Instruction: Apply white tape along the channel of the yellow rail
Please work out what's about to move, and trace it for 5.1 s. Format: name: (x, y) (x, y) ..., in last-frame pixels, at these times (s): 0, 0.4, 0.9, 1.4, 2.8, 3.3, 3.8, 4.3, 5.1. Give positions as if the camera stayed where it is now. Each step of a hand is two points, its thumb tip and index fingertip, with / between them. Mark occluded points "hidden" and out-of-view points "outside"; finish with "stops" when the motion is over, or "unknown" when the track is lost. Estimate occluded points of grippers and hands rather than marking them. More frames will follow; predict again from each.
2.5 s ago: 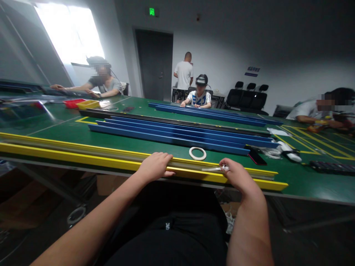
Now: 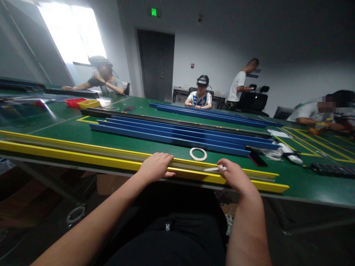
white tape backing strip: (221, 169) (220, 168) (217, 168) (214, 169) (227, 168) (231, 169) (232, 170) (236, 170) (243, 171)
right hand: (221, 169)/(217, 166) (221, 168)/(217, 166) (219, 168)/(215, 167) (214, 168)/(211, 167) (230, 170)/(223, 164) (228, 169)/(227, 168) (229, 168)/(231, 169) (233, 169)/(231, 168) (237, 170)/(238, 170)

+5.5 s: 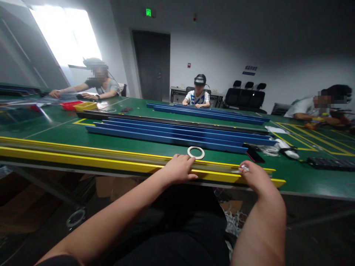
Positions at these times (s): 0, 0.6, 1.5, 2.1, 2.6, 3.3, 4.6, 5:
long yellow channel rail: (136, 163) (134, 163) (107, 160) stops
white tape backing strip: (243, 169) (243, 170) (224, 168) (228, 167) (230, 167) (238, 169) (260, 190) (253, 191)
left hand: (198, 178)/(196, 161) (209, 179)/(200, 165) (165, 171)/(164, 157) stops
right hand: (240, 169)/(240, 168) (239, 169)/(240, 168) (220, 167)/(221, 167) (225, 167)/(225, 167) (228, 167)/(225, 166) (234, 168)/(234, 168) (259, 173)/(259, 174) (263, 171)/(264, 167)

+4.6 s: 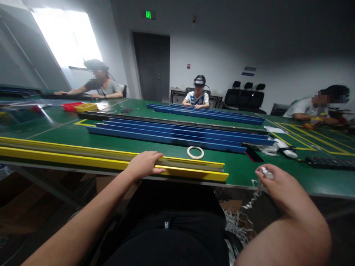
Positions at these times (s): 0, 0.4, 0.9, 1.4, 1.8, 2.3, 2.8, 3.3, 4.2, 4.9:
long yellow channel rail: (108, 160) (108, 160) (108, 160) (109, 159) (111, 159) (115, 159) (116, 160) (112, 159) (100, 156) (148, 115)
white tape backing strip: (257, 188) (250, 189) hidden hidden hidden hidden hidden hidden hidden hidden
left hand: (164, 170)/(164, 157) (164, 170)/(164, 157) (164, 170)/(164, 157) (164, 169)/(164, 157) (164, 169)/(164, 156) (163, 172)/(157, 169) (161, 173)/(156, 169) (161, 182)/(164, 178) (102, 154)/(109, 147) unknown
right hand: (256, 172)/(257, 173) (260, 170)/(262, 166) (263, 166)/(263, 166) (250, 154)/(248, 161) (189, 164)/(193, 166) (181, 175)/(186, 175) (182, 174)/(187, 174) (181, 173)/(188, 173) (181, 187)/(183, 192) (161, 163)/(145, 153)

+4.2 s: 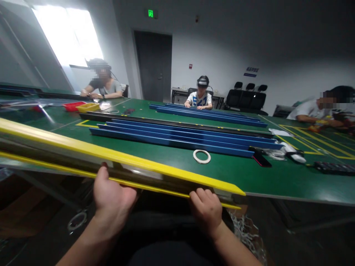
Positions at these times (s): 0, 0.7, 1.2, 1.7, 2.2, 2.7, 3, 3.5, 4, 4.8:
long yellow channel rail: (108, 164) (162, 122) (212, 83) (197, 160) (196, 170) (221, 173) (238, 176) (260, 178) (267, 179) (280, 179)
right hand: (192, 196)/(193, 202) (180, 177)/(163, 167) (210, 103)/(208, 82) (208, 170)/(207, 150) (207, 181)/(209, 161) (232, 177)/(231, 165) (205, 168)/(207, 166) (235, 167)/(234, 168) (228, 163)/(228, 167) (218, 163)/(219, 168)

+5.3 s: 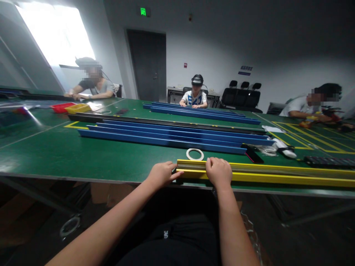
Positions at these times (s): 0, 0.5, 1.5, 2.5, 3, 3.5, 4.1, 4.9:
left hand: (181, 172)/(177, 167) (180, 175)/(178, 168) (180, 174)/(178, 167) (180, 174)/(178, 167) (180, 174)/(177, 166) (180, 174)/(179, 168) (179, 175)/(181, 170) (191, 170)/(194, 168)
right hand: (209, 160)/(210, 166) (209, 160)/(210, 165) (209, 160)/(210, 166) (209, 160)/(211, 166) (209, 160)/(210, 165) (209, 160)/(211, 166) (209, 160)/(210, 165) (195, 167)/(193, 165)

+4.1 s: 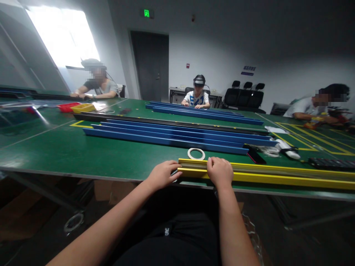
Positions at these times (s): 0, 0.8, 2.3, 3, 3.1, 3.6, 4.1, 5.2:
long yellow channel rail: (267, 174) (266, 174) (271, 176) (262, 177) (260, 178) (251, 177) stops
left hand: (180, 173)/(183, 169) (192, 169)/(195, 168) (214, 176)/(204, 163) (195, 179)/(188, 167) (192, 179)/(185, 166) (171, 175)/(170, 162) (173, 175)/(170, 162) (214, 181)/(202, 165)
right hand: (210, 160)/(212, 165) (196, 167)/(194, 164) (217, 163)/(222, 167) (220, 162)/(217, 162) (218, 163)/(218, 165) (217, 167)/(212, 164) (213, 167)/(213, 167) (222, 169)/(217, 167)

